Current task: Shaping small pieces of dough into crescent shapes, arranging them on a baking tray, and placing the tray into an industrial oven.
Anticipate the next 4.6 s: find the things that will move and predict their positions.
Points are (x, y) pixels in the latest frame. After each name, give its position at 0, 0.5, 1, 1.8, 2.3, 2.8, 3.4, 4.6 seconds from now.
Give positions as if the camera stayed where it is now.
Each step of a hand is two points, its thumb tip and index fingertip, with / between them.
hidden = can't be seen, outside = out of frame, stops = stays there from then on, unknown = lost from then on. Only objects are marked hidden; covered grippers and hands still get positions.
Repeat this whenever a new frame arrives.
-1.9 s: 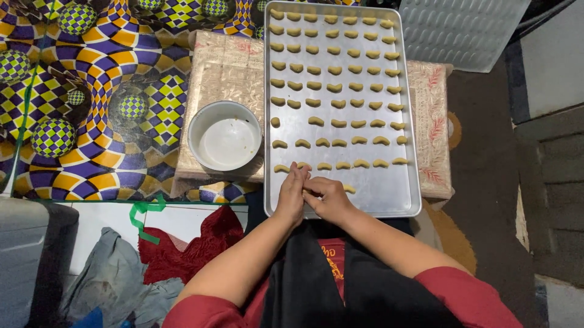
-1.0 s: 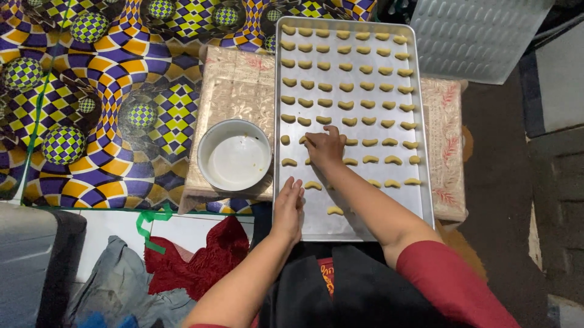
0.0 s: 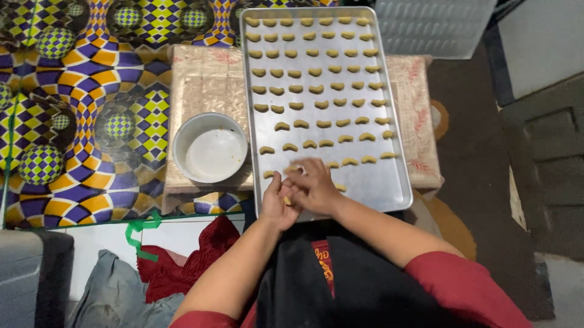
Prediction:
left hand: (272, 174)/(296, 172) (285, 202)/(295, 167) (260, 169)/(303, 169) (267, 181)/(317, 176) (270, 180)/(320, 179) (266, 176)/(306, 169) (260, 182)/(309, 174) (263, 180)/(305, 169)
right hand: (283, 197)/(284, 179) (279, 224)/(291, 172) (281, 212)/(296, 162) (298, 199)/(308, 154) (282, 213)/(296, 160) (283, 234)/(285, 178) (289, 198)/(303, 160) (287, 215)/(296, 171)

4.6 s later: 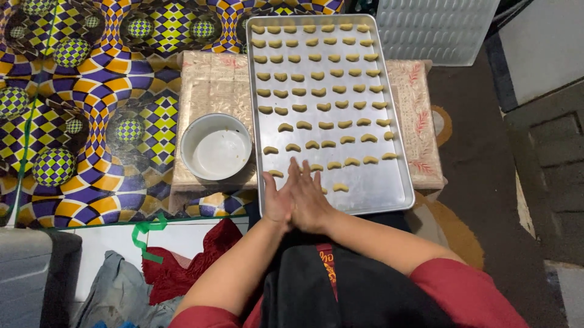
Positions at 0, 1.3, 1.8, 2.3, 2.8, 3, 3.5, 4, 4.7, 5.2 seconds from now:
left hand: (258, 171)/(301, 162) (262, 172)/(297, 163) (263, 177)/(299, 165) (262, 179)/(303, 164) (263, 178)/(305, 168) (265, 174)/(299, 165) (265, 172)/(309, 165) (266, 178)/(311, 173) (257, 173)/(289, 169) (297, 169)/(295, 166)
right hand: (283, 207)/(292, 164) (278, 213)/(294, 159) (284, 201)/(293, 158) (285, 181)/(304, 146) (289, 195)/(306, 147) (281, 204)/(294, 157) (283, 212)/(295, 160) (290, 209)/(300, 153) (292, 201)/(290, 191) (297, 201)/(302, 204)

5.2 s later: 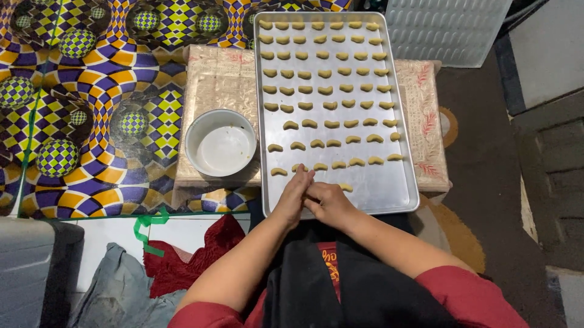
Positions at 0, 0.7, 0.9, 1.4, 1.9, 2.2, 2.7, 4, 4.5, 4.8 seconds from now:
small dough piece: (300, 196) (304, 197) (304, 198) (305, 199) (304, 199) (304, 199) (297, 199) (273, 127) (268, 123) (266, 126)
left hand: (303, 169)/(300, 166) (292, 170)/(296, 168) (294, 172)/(298, 169) (298, 170)/(297, 167) (299, 173)/(300, 169) (298, 174)/(301, 170) (287, 172)/(302, 171) (270, 160)/(270, 157) (270, 157)/(273, 154) (269, 159)/(274, 155)
right hand: (302, 201)/(306, 204) (301, 202)/(299, 195) (301, 200)/(300, 196) (300, 204)/(300, 195) (299, 205)/(299, 196) (298, 205)/(298, 196) (295, 201)/(292, 194) (273, 125)/(273, 120) (268, 121)/(268, 113) (276, 126)/(275, 113)

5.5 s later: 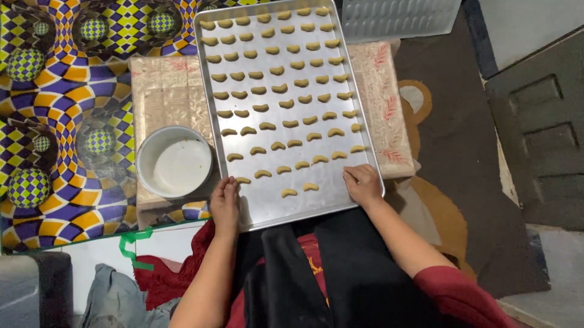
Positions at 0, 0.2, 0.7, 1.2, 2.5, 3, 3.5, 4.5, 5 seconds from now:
small dough piece: (356, 128) (356, 128) (351, 138) (296, 201) hidden hidden hidden hidden hidden
left hand: (231, 187)/(227, 178) (240, 190)/(234, 178) (233, 190)/(232, 182) (279, 171)/(306, 172) (264, 176)/(302, 175) (274, 191)/(300, 186) (256, 181)/(298, 180) (252, 190)/(295, 186) (253, 194)/(296, 174)
right hand: (346, 173)/(344, 170) (344, 166)/(343, 162) (346, 137)/(349, 135) (296, 194)/(291, 177) (284, 203)/(297, 164) (277, 197)/(291, 162) (278, 238)/(280, 184) (279, 234)/(283, 184) (285, 199)/(304, 154)

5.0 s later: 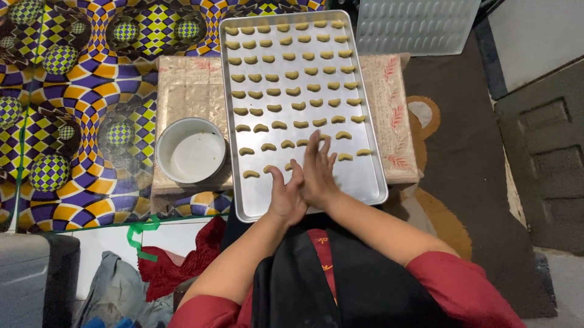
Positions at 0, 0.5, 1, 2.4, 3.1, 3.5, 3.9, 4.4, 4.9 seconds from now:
small dough piece: hidden (295, 188) (301, 185) (355, 130) stops
left hand: (259, 169)/(302, 154) (266, 161)/(309, 156) (270, 157)/(301, 156) (252, 180)/(239, 164) (257, 181)/(248, 168) (258, 182)/(250, 170) (257, 180)/(250, 168) (270, 173)/(267, 158) (245, 174)/(240, 154)
right hand: (290, 177)/(311, 136) (286, 192)/(299, 142) (302, 188)/(299, 179) (356, 133)/(355, 127) (363, 147)/(377, 138) (364, 147)/(374, 145) (362, 148)/(373, 145) (356, 150)/(370, 145) (355, 152)/(373, 146)

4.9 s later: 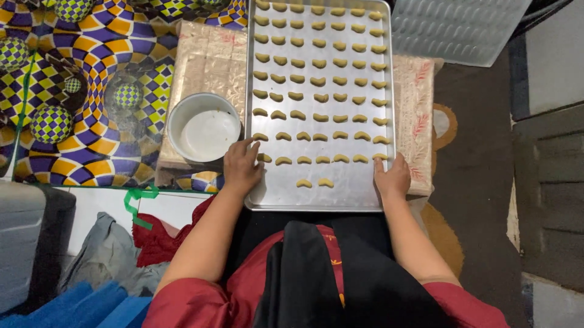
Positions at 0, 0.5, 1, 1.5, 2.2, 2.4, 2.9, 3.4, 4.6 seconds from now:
large metal baking tray: (319, 102) (319, 102) (319, 102) (319, 107) (315, 103) (315, 95) (316, 81) (315, 71) (317, 67)
left hand: (261, 166)/(260, 144) (261, 163)/(263, 157) (266, 169)/(258, 152) (255, 165)/(244, 161) (246, 144)/(235, 128) (237, 136)/(230, 118) (236, 134)/(233, 115) (227, 126)/(222, 108) (229, 124)/(223, 107)
right hand: (376, 160)/(394, 156) (374, 159)/(392, 155) (376, 158)/(394, 155) (385, 137)/(387, 144) (395, 121)/(394, 132) (397, 119)/(395, 131) (400, 113)/(397, 121) (397, 109)/(395, 116) (396, 116)/(395, 121)

